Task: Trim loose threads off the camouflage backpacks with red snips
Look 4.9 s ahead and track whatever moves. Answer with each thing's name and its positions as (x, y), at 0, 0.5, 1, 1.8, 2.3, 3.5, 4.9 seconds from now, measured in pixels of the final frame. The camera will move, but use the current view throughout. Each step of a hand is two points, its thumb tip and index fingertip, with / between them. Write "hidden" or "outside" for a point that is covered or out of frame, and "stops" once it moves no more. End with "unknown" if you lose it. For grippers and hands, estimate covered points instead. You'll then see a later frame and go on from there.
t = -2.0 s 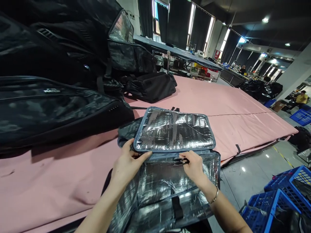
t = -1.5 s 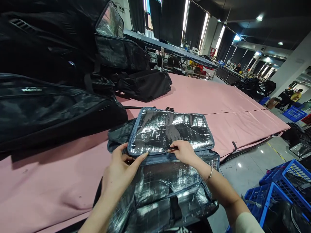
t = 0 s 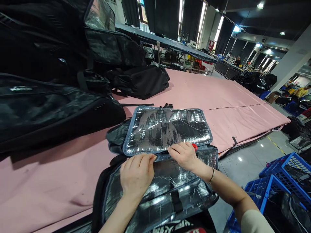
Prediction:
black thread snips with red ribbon: (187, 148) (187, 149) (177, 150) (171, 155) (187, 143) (183, 141) (191, 143)
left hand: (153, 156)/(153, 158) (153, 155)/(154, 157) (160, 148)/(161, 148) (158, 145)/(156, 149) (163, 149)/(163, 150) (176, 151)/(177, 153) (177, 151)/(175, 156)
right hand: (170, 151)/(167, 152) (169, 150)/(167, 151) (175, 153)/(177, 149) (166, 157)/(169, 154) (185, 144)/(185, 143) (177, 142)/(180, 142) (187, 143)/(186, 143)

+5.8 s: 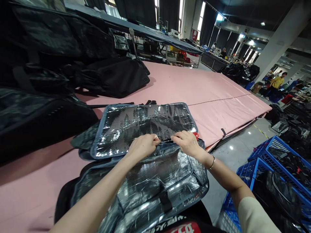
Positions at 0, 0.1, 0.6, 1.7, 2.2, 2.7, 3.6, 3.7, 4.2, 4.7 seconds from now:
camouflage backpack with foil-lined flap: (139, 164) (139, 165) (139, 165) (162, 137) (168, 130) (149, 143) (136, 159) stops
black thread snips with red ribbon: (179, 138) (179, 139) (189, 140) (172, 137) (187, 134) (177, 139) (177, 141) (182, 139) (183, 149) (190, 156)
right hand: (175, 139)/(170, 140) (175, 140)/(171, 141) (176, 142)/(173, 145) (169, 140)/(169, 139) (170, 136)/(168, 139) (179, 139)/(172, 137) (182, 143)/(175, 141) (182, 143)/(179, 138) (178, 150)/(182, 151) (181, 150)/(184, 153)

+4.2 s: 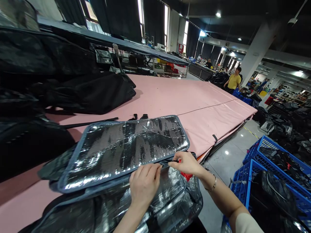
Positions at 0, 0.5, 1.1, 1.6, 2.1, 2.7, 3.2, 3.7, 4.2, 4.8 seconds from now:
camouflage backpack with foil-lined flap: (121, 181) (122, 182) (120, 183) (143, 157) (129, 167) (120, 184) stops
black thread snips with red ribbon: (174, 162) (181, 168) (171, 162) (172, 165) (173, 172) (171, 176) (174, 174) (173, 176) stops
left hand: (160, 166)/(160, 167) (156, 174)/(156, 179) (140, 173)/(147, 171) unknown
right hand: (168, 164)/(173, 164) (171, 164)/(175, 166) (162, 160)/(163, 166) (159, 167)/(163, 168) (168, 175)/(167, 171) (167, 179)/(168, 176) (172, 174)/(174, 174) (169, 181)/(171, 177) (168, 179)/(170, 177) (168, 178)/(171, 175)

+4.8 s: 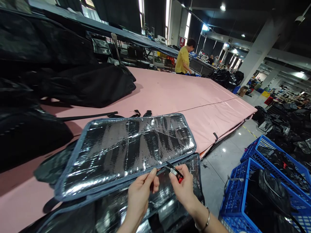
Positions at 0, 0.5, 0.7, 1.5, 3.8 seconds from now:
camouflage backpack with foil-lined flap: (124, 181) (148, 151) (151, 148) (128, 174) (139, 177)
black thread snips with red ribbon: (175, 172) (176, 169) (174, 170) (171, 166) (200, 174)
right hand: (171, 175)/(174, 172) (170, 164)/(171, 166) (168, 164)/(169, 165) (169, 168)/(169, 167) (202, 164)/(199, 164)

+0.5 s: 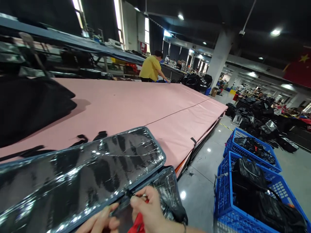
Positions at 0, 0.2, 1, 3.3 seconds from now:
camouflage backpack with foil-lined flap: (92, 194) (100, 187) outside outside
black thread snips with red ribbon: (142, 201) (141, 201) (136, 199) (179, 191)
right hand: (131, 198)/(137, 198) (129, 198)/(135, 198) (132, 203)/(134, 201) (179, 178)/(177, 179)

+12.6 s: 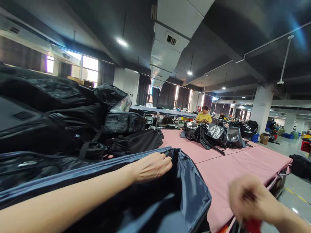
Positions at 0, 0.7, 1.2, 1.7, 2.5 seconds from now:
camouflage backpack with foil-lined flap: (136, 194) (129, 211) (139, 227) outside outside
black thread snips with red ribbon: (249, 210) (181, 148) (184, 150) (183, 147) (180, 148)
left hand: (166, 165)/(165, 168) (179, 169)/(178, 170) (174, 174)/(171, 173) outside outside
right hand: (215, 220)/(208, 224) (175, 154)/(182, 156) (179, 151)/(180, 154) (177, 148)/(180, 151) (174, 150)/(176, 151)

